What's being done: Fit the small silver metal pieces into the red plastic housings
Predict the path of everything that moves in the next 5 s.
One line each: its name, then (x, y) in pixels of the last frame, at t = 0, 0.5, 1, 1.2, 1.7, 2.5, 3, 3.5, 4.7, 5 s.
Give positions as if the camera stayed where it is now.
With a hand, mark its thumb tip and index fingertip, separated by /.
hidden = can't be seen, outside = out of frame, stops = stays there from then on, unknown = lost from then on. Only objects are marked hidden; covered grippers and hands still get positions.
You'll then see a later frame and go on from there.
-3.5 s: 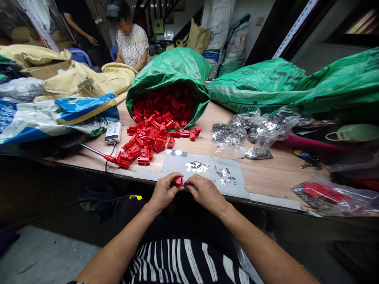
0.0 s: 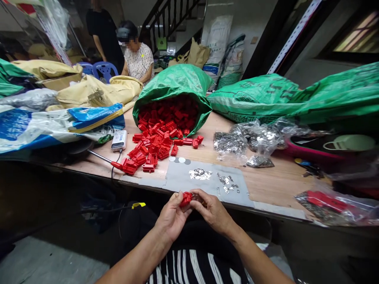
red plastic housing: (187, 199) (223, 221) hidden hidden hidden hidden hidden hidden hidden hidden
red plastic housing: (149, 168) (149, 168) (149, 168) (149, 168) (149, 168) (155, 171) (181, 193) (183, 199) (190, 195) (191, 198)
small yellow-handled screwdriver: (196, 197) (238, 227) hidden hidden hidden hidden (235, 195) hidden (202, 184) (201, 190)
left hand: (183, 192)/(183, 197) (197, 211)/(195, 209) (195, 213)/(193, 210) (194, 211)/(192, 208) (170, 187)/(168, 180) (158, 172)/(155, 164) (176, 184)/(180, 188) (177, 188)/(189, 192) (185, 189)/(190, 187) (186, 192)/(190, 192)
right hand: (191, 201)/(188, 197) (225, 225)/(226, 221) (251, 234)/(251, 238) (249, 230)/(249, 236) (222, 220)/(223, 224) (211, 217)/(209, 216) (223, 192)/(220, 191) (211, 173)/(207, 171) (199, 185)/(198, 186) (200, 191)/(195, 192)

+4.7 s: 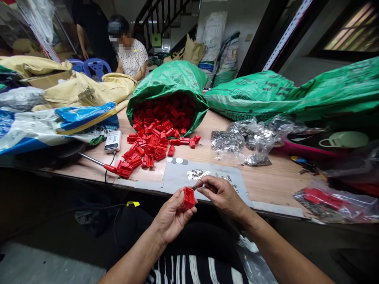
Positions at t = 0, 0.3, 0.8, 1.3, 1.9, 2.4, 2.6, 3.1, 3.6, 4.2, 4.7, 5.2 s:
red plastic housing: (188, 199) (189, 201) (191, 203) (192, 204) (192, 205) (195, 212) (196, 205) (194, 205) (196, 211) (197, 217) (195, 210) (186, 202)
small yellow-handled screwdriver: (201, 186) (200, 192) (203, 193) (202, 194) (206, 192) (206, 197) (212, 197) (209, 200) (208, 203) (211, 211) (211, 207) hidden
left hand: (183, 192)/(189, 189) (184, 194)/(189, 194) (187, 196)/(191, 196) (189, 196)/(193, 198) (189, 197)/(191, 195) (192, 198)/(198, 202) (197, 210)/(196, 195) (197, 212)/(198, 199) (194, 213)/(201, 205) (199, 223)/(203, 213) (197, 217)/(193, 204) (188, 206)/(184, 195)
right hand: (198, 187)/(196, 188) (199, 193)/(194, 194) (200, 194)/(196, 196) (202, 197)/(198, 200) (197, 195)/(198, 196) (197, 202)/(203, 201) (200, 200)/(206, 201) (199, 200)/(204, 201) (198, 206)/(205, 205) (203, 215)/(204, 212) (206, 208)/(203, 205) (210, 173)/(208, 173)

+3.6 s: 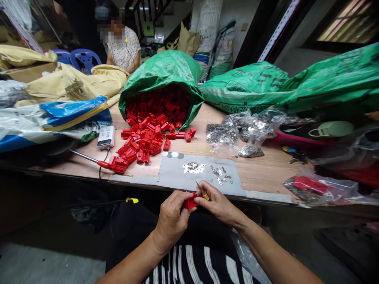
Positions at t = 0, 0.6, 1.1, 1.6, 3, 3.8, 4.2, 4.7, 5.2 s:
red plastic housing: (191, 202) (193, 208) (191, 201) (182, 194) (184, 192) (181, 189) (182, 186) (191, 172) (192, 174)
small yellow-handled screwdriver: (204, 194) (206, 202) (206, 197) hidden (199, 182) (193, 189) (192, 194) (203, 180) (204, 179)
left hand: (190, 205)/(196, 196) (195, 213)/(198, 203) (193, 208)/(188, 196) (184, 198)/(180, 188) (188, 194)/(186, 186) (187, 194)/(181, 180) (185, 191)/(180, 174) (196, 176)/(193, 161) (195, 176)/(192, 160)
right hand: (194, 197)/(200, 196) (198, 206)/(200, 202) (202, 198)/(199, 196) (205, 165)/(204, 166) (189, 182)/(190, 184) (190, 190)/(187, 189) (188, 198)/(183, 195) (193, 183)/(194, 182) (196, 180)/(197, 184)

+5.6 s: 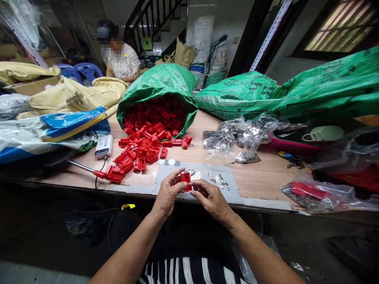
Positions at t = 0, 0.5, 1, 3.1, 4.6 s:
red plastic housing: (186, 181) (186, 180) (173, 179) (166, 195) (177, 187)
left hand: (188, 182)/(185, 167) (188, 185)/(192, 169) (177, 183)/(173, 169) (166, 196)/(162, 182) (176, 188)/(176, 177)

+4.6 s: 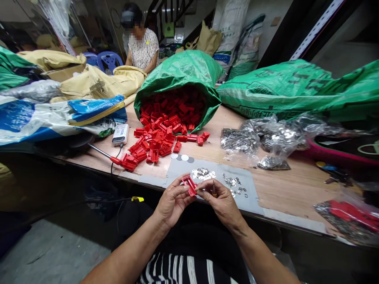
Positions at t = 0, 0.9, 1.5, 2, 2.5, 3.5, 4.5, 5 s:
red plastic housing: (189, 185) (193, 190) (192, 191) (185, 186) (187, 186) (185, 186) (187, 190) (183, 190)
small yellow-handled screwdriver: (205, 189) (218, 204) (217, 202) (201, 193) (197, 193) (199, 192) (207, 190) (212, 189)
left hand: (189, 186)/(189, 174) (194, 191)/(193, 176) (195, 194)/(193, 178) (188, 191)/(190, 178) (188, 192)/(193, 181) (190, 193)/(191, 184) (188, 195)/(193, 184) (190, 193)/(186, 186)
right hand: (198, 190)/(199, 189) (206, 199)/(202, 201) (204, 201)/(203, 198) (203, 195)/(197, 191) (199, 194)/(195, 192) (199, 192)/(194, 190) (195, 194)/(189, 194) (210, 191)/(203, 187)

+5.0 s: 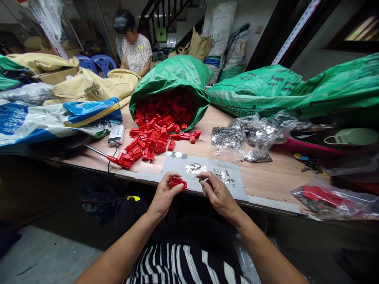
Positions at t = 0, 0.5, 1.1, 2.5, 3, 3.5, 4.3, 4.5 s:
red plastic housing: (178, 183) (186, 190) (192, 201) hidden hidden hidden hidden hidden
red plastic housing: (171, 145) (171, 145) (171, 145) (171, 145) (171, 145) (176, 145) (188, 193) (187, 192)
small yellow-handled screwdriver: (203, 180) (196, 191) hidden hidden hidden hidden hidden hidden
left hand: (183, 184)/(180, 179) (182, 183)/(186, 185) (189, 194)/(188, 199) unknown
right hand: (201, 182)/(195, 178) (193, 194)/(186, 183) (198, 199)/(194, 203) (213, 204)/(209, 203) (180, 161)/(176, 155) (178, 150)/(177, 149) (215, 178)/(213, 177) (235, 173)/(231, 172)

